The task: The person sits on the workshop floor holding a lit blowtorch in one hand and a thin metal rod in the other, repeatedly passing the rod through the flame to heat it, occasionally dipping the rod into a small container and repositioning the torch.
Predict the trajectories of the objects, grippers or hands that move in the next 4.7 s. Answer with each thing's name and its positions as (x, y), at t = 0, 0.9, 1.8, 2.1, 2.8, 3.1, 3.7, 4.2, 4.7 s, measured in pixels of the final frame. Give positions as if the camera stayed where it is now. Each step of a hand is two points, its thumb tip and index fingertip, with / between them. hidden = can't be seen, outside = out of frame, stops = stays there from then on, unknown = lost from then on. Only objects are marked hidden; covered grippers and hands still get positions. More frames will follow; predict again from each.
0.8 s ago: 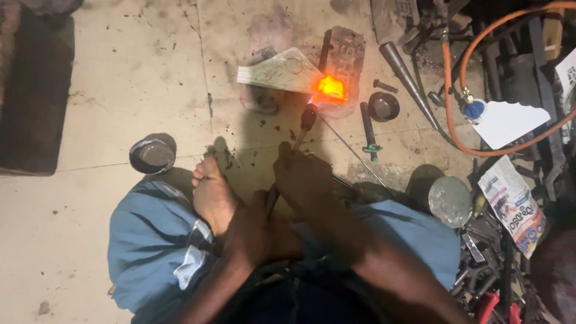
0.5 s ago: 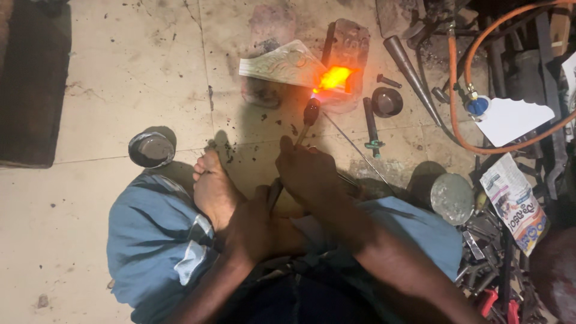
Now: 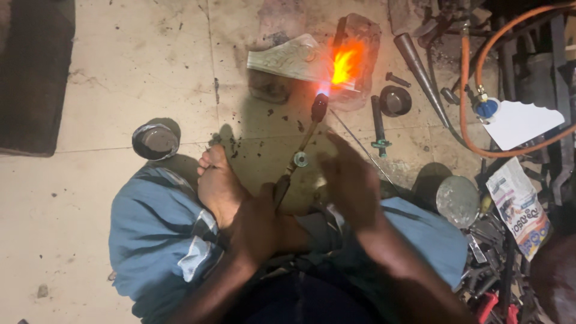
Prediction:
gas blowtorch: (303, 147) (301, 147) (295, 141) (292, 142) (299, 147) stops
thin metal rod: (359, 144) (357, 131) (333, 118) (342, 117) (366, 128) (382, 133) (356, 125) stops
left hand: (281, 206)/(274, 192) (278, 211)/(271, 192) (276, 208)/(268, 189) (271, 207)/(268, 186) (268, 209)/(266, 189) (270, 210)/(266, 188) stops
right hand: (324, 160)/(332, 139) (380, 148)/(381, 142) (333, 146)/(329, 133) (341, 149)/(338, 135) (371, 145)/(367, 134) (390, 159)/(391, 133) (372, 169)/(368, 136) (376, 172)/(373, 145) (374, 167)/(369, 140)

